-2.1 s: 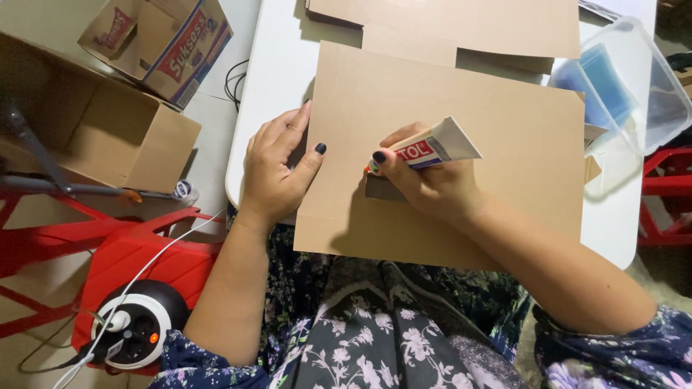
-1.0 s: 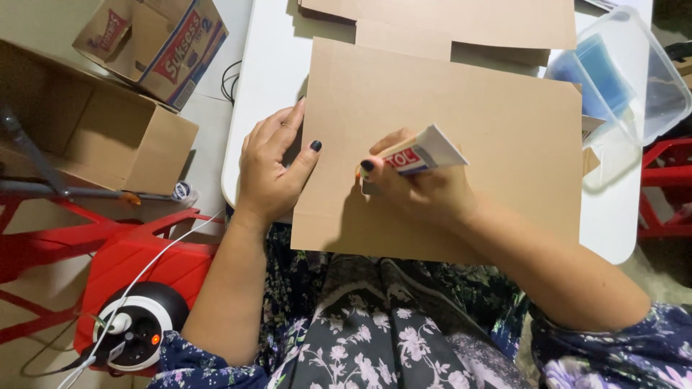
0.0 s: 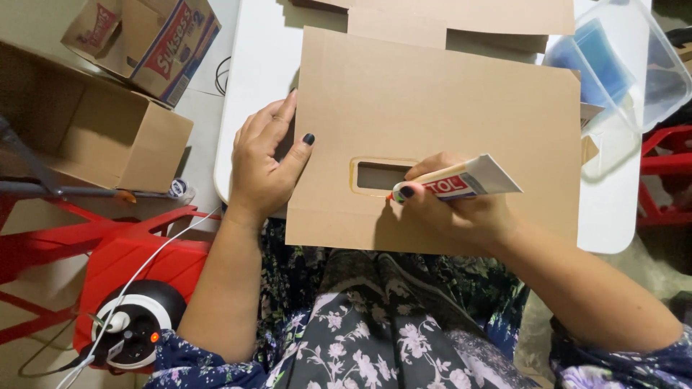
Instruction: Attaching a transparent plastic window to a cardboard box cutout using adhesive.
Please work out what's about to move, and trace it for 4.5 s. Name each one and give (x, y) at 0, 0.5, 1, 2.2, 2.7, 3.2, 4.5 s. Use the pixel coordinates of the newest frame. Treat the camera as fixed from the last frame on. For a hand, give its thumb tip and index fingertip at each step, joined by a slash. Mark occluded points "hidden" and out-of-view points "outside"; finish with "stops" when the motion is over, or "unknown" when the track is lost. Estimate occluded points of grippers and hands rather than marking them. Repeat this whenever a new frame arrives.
white glue tube with red nozzle: (454, 184) (481, 184) (495, 178) (618, 209) (590, 207) (591, 195) (591, 195)
left hand: (310, 138)/(296, 91) (309, 139)/(296, 92) (310, 137)/(296, 91) (301, 142)/(294, 95) (301, 145)/(294, 99) (302, 142)/(294, 97) (447, 162)/(439, 75)
right hand: (411, 187)/(409, 178) (438, 191)/(435, 180) (449, 177)/(442, 172) (602, 194)/(610, 189) (599, 209)/(585, 190) (651, 77)/(655, 69) (542, 142)/(542, 126)

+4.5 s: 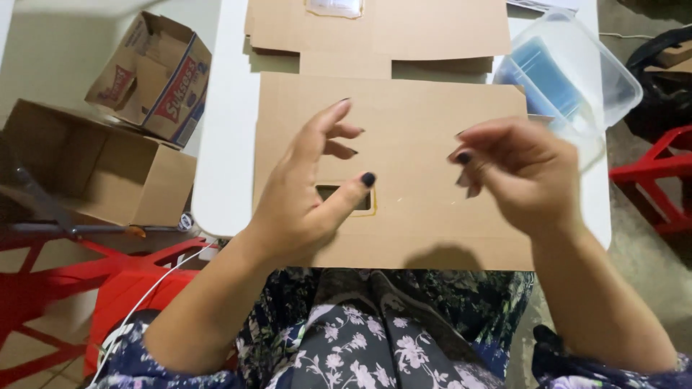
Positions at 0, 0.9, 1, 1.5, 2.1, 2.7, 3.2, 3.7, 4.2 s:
small transparent plastic window sheet: (430, 177) (338, 208) (336, 208) (337, 207) (339, 205) (340, 202) stops
left hand: (362, 182)/(347, 107) (310, 194)/(319, 186) (310, 194)/(318, 186) (312, 189)/(315, 182) (314, 184)/(316, 179) (309, 231)/(310, 188) (316, 219)/(320, 189) (314, 216)/(319, 188) (311, 216)/(320, 187)
right hand: (467, 156)/(463, 142) (365, 193)/(359, 188) (366, 194)/(357, 189) (363, 192)/(359, 185) (362, 187)/(360, 179) (386, 232)/(384, 202) (364, 262)/(369, 210) (362, 244)/(374, 189) (368, 258)/(373, 211)

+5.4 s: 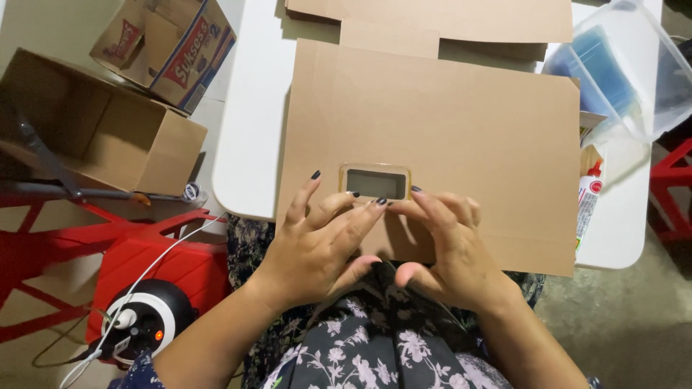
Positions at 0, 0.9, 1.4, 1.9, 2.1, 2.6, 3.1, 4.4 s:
left hand: (380, 260)/(381, 206) (381, 258)/(379, 206) (360, 257)/(351, 203) (364, 268)/(348, 202) (361, 265)/(339, 199) (373, 271)/(356, 209) (366, 262)/(347, 218) (368, 257)/(352, 210)
right hand: (397, 283)/(413, 197) (399, 276)/(412, 196) (402, 273)/(415, 195) (401, 273)/(414, 194) (402, 274)/(414, 195) (401, 280)/(392, 185) (354, 237)/(354, 148) (411, 234)/(427, 148)

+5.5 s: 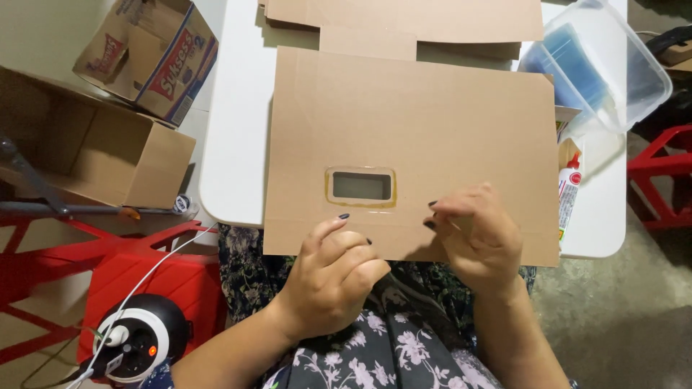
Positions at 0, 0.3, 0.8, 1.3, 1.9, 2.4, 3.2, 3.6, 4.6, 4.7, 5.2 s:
left hand: (368, 268)/(383, 268) (395, 268)/(398, 242) (398, 278)/(395, 217) (392, 164)/(404, 99) (392, 171)/(404, 98) (391, 172)/(405, 97) (390, 171)/(404, 98) (398, 142)/(403, 85) (356, 224)/(353, 220) (353, 240)/(352, 244) (377, 263)/(371, 217)
right hand: (433, 214)/(436, 214) (432, 213)/(410, 201) (437, 212)/(420, 196) (392, 259)/(396, 215) (391, 256)/(394, 213) (391, 254)/(395, 214) (393, 254)/(400, 210) (393, 255)/(405, 204) (424, 236)/(432, 232) (434, 228)/(433, 225) (386, 242)/(389, 204)

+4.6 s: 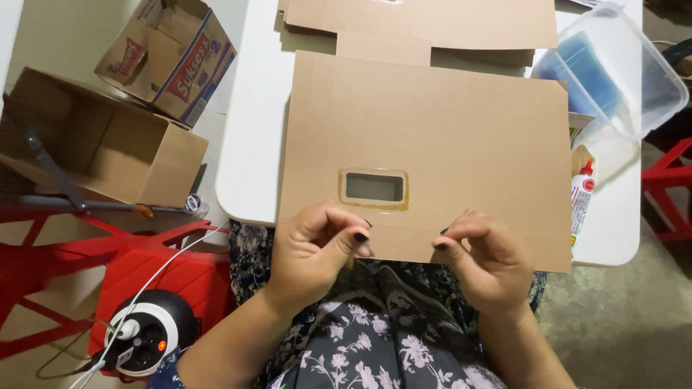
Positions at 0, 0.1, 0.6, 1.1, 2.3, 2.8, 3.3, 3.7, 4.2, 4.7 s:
left hand: (371, 226)/(368, 222) (368, 241)/(367, 246) (391, 264)/(386, 219) (383, 253)/(393, 226) (387, 253)/(394, 225) (328, 204)/(343, 202) (344, 167)/(349, 107) (338, 178)/(350, 107) (340, 176)/(351, 110) (343, 168)/(351, 111)
right hand: (437, 241)/(445, 236) (448, 233)/(447, 229) (399, 245)/(403, 207) (404, 250)/(408, 213) (404, 234)/(406, 189) (421, 222)/(417, 207) (405, 234)/(407, 208) (402, 237)/(401, 210) (362, 264)/(369, 211) (381, 233)/(394, 179)

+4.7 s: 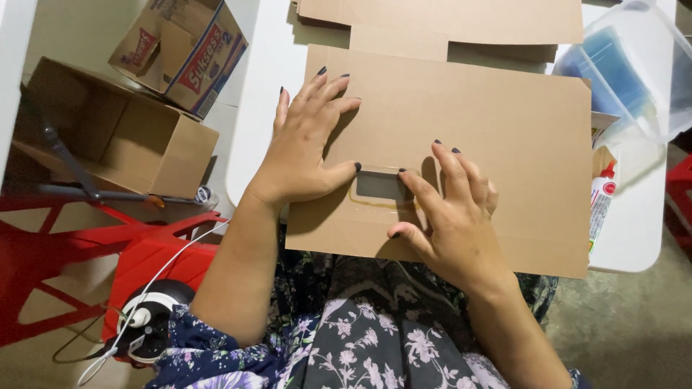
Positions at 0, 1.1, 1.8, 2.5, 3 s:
left hand: (352, 165)/(361, 106) (355, 160)/(360, 109) (392, 154)/(383, 87) (409, 166)/(422, 102) (418, 170)/(425, 104)
right hand: (389, 231)/(404, 176) (408, 257)/(418, 208) stops

